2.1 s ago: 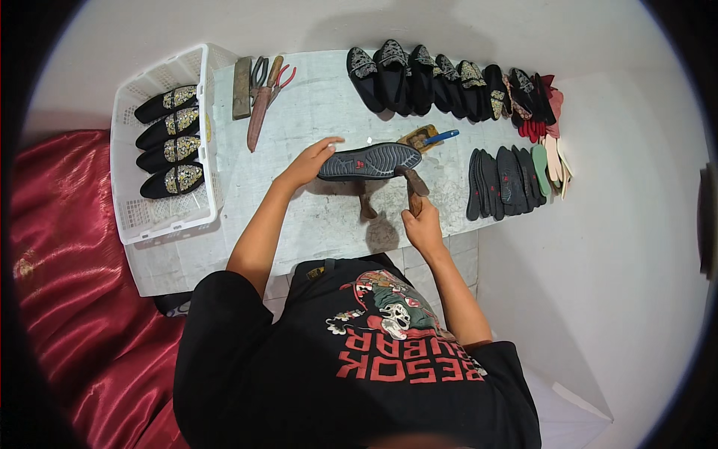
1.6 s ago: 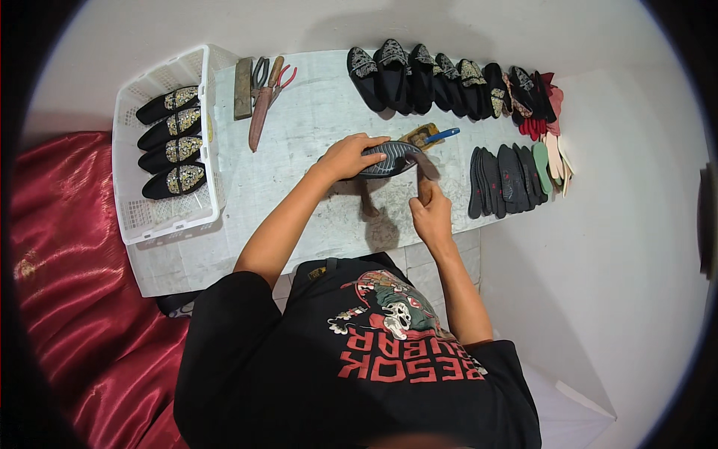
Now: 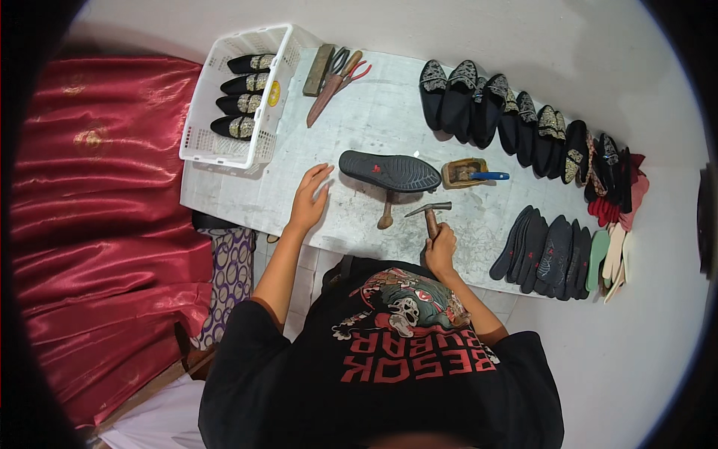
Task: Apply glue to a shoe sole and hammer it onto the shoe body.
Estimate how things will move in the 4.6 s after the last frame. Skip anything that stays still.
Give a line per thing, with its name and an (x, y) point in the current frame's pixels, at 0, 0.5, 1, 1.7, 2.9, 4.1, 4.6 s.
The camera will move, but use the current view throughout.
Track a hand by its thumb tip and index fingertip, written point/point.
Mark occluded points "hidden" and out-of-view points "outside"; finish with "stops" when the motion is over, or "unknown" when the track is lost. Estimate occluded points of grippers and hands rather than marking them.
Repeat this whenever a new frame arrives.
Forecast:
black loafer with gold embroidery: (389, 172) (395, 175) (395, 171) (438, 172) (244, 103) (264, 61) (257, 60)
left hand: (327, 186)/(332, 168) (350, 182)/(358, 160) (345, 173)/(356, 155) (386, 168)/(394, 150) (206, 105)/(217, 98) (231, 54)/(239, 72) (235, 57)/(240, 66)
right hand: (431, 240)/(440, 227) (441, 200)/(432, 172) (444, 197)/(437, 173) (501, 191)/(500, 171) (283, 86)/(288, 89) (297, 56)/(296, 57) (271, 60)/(276, 62)

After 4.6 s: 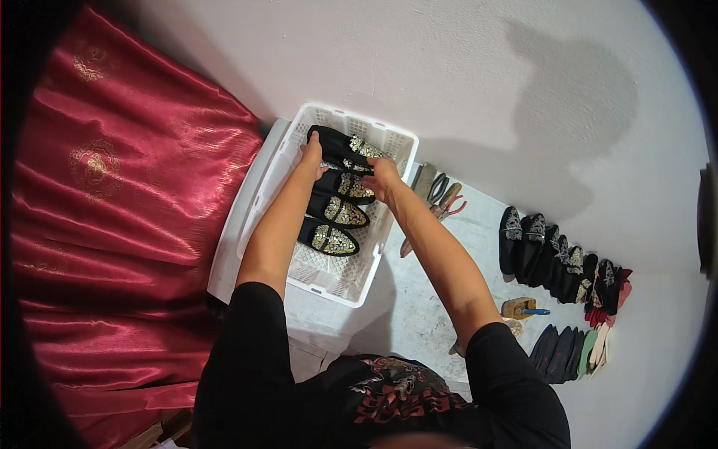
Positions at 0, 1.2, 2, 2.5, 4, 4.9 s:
soleless black loafer with silver pattern: (553, 268) (553, 268) (553, 268) (553, 268) (559, 265) (573, 265)
left hand: (315, 131)/(310, 141) (313, 150)/(303, 143) (380, 249)/(388, 238) (452, 325)/(454, 309) (547, 275)/(546, 270) (568, 276)/(566, 265)
right hand: (369, 160)/(369, 162) (376, 193)/(383, 159) (445, 347)/(441, 331) (495, 382)/(494, 370) (552, 280)/(552, 272) (577, 268)/(581, 260)

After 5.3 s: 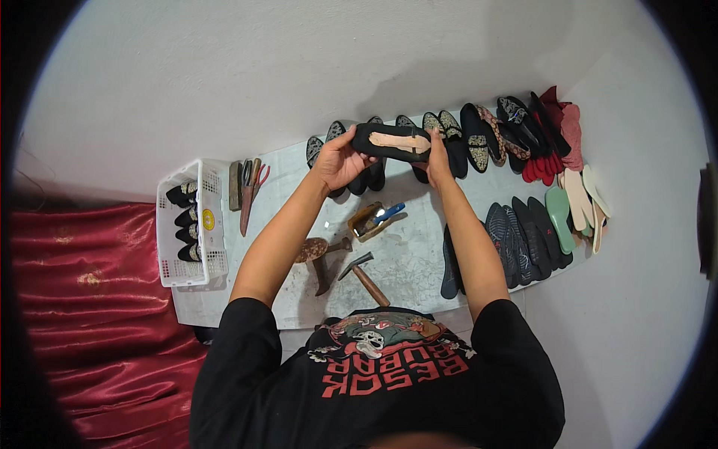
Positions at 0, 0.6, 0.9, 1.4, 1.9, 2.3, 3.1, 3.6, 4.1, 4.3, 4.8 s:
soleless black loafer with silver pattern: (392, 143) (358, 183) (332, 235) (300, 251) stops
black rubber sole: (482, 255) (482, 255) (482, 255) (482, 255) (482, 255) (482, 255) (482, 255) (482, 255) (480, 248) (481, 248) (431, 259)
left hand: (351, 124)/(372, 128) (318, 176)/(334, 172) (302, 237)/(310, 224) (272, 251)/(281, 250) (272, 242)/(281, 243) (262, 245)/(267, 244) (359, 273)/(359, 283) (448, 271)/(455, 264) (435, 270)/(441, 262) (434, 270)/(440, 262) (424, 240)/(445, 245)
right hand: (434, 129)/(423, 131) (406, 160)/(409, 159) (378, 209)/(383, 205) (331, 238)/(339, 227) (333, 237)/(343, 227) (330, 238)/(340, 227) (419, 271)/(424, 266) (466, 274)/(478, 261) (472, 273)/(478, 262) (486, 265)/(489, 257) (434, 277)/(433, 267)

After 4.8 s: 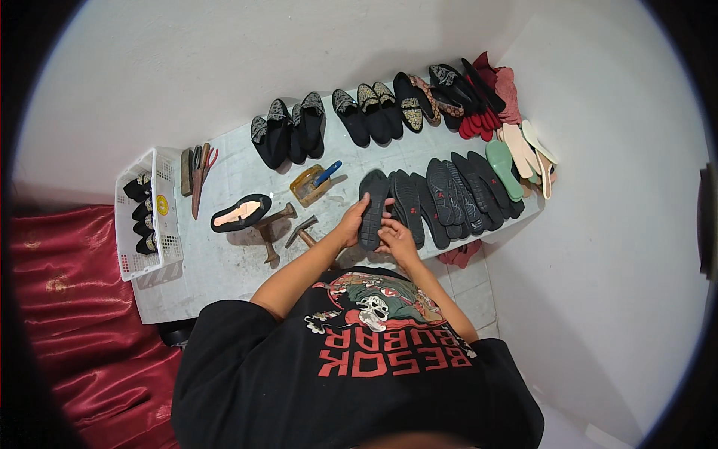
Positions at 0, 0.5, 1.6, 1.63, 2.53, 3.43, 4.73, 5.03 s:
black rubber sole: (372, 209) (337, 226) (294, 243) (294, 244) (303, 232) (301, 222) (302, 217) (305, 218)
glue brush with blue handle: (324, 175) (324, 175) (336, 177) (337, 177) (333, 163) (267, 200) (274, 190) (271, 193)
left hand: (364, 192)/(387, 199) (322, 215)/(348, 220) (293, 238)/(314, 244) (294, 239)/(315, 244) (296, 220)/(321, 224) (294, 214)/(318, 218) (296, 209)/(321, 212) (299, 209)/(323, 212)
right hand: (380, 232)/(378, 223) (374, 228)/(372, 225) (360, 167)/(352, 177) (361, 168)/(353, 178) (362, 152)/(356, 159) (295, 194)/(299, 190) (299, 187)/(303, 181) (298, 189)/(301, 182)

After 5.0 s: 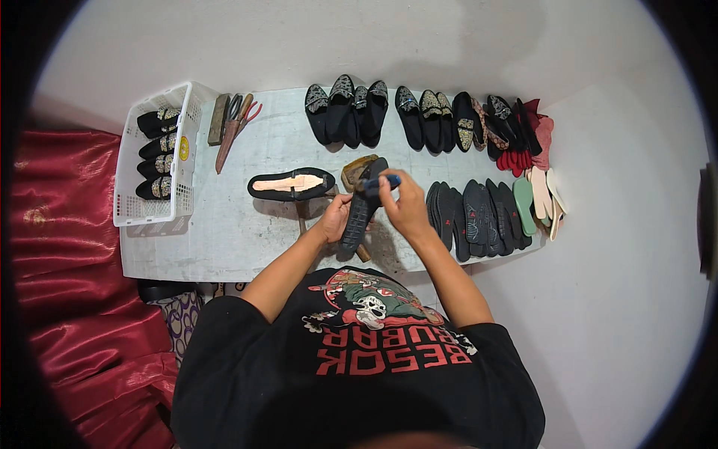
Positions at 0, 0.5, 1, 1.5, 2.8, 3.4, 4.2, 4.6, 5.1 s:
black rubber sole: (363, 207) (366, 211) (368, 206) (369, 203) (376, 205) (375, 195) (379, 202) stops
glue brush with blue handle: (379, 182) (407, 163) (402, 189) (399, 197) (411, 168) (407, 183) (414, 181) stops
left hand: (350, 195)/(374, 204) (352, 196)/(379, 207) (353, 188)/(378, 203) (352, 186)/(378, 200) (360, 188)/(388, 199) (357, 181)/(385, 187) (362, 189)/(390, 196) stops
right hand: (383, 181)/(386, 174) (412, 164)/(416, 158) (402, 193)/(405, 185) (400, 201)/(403, 193) (411, 175)/(415, 166) (411, 182)/(415, 175) (412, 186)/(418, 177) (421, 179)/(428, 173) (419, 184)/(427, 177)

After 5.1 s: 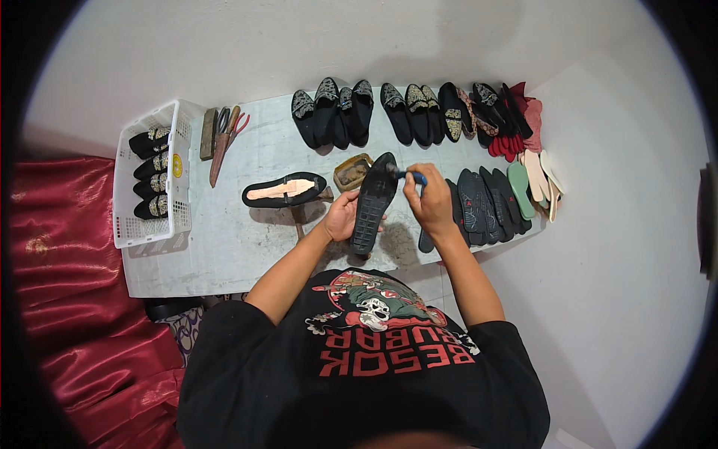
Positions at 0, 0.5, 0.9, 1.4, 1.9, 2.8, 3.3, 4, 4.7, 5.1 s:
black rubber sole: (374, 204) (377, 208) (376, 208) (377, 202) (382, 191) (386, 165) (386, 163) (384, 163) (379, 156) (388, 157)
glue brush with blue handle: (408, 175) (409, 162) (410, 161) (406, 168) (406, 164) (397, 188) (404, 186) (400, 207) (406, 198) (427, 152)
left hand: (355, 190)/(381, 195) (361, 192)/(387, 200) (360, 193)/(387, 202) (361, 186)/(387, 196) (368, 175)/(393, 185) (360, 148)/(394, 152) (361, 145)/(394, 147) (363, 146)/(390, 139) (356, 139)/(385, 138) (367, 144)/(395, 146)
right hand: (408, 178)/(415, 170) (409, 165)/(414, 158) (411, 160)/(416, 154) (403, 172)/(409, 164) (411, 162)/(416, 157) (400, 188)/(407, 179) (409, 184)/(413, 180) (401, 206)/(408, 197) (409, 193)/(416, 185) (430, 151)/(436, 147)

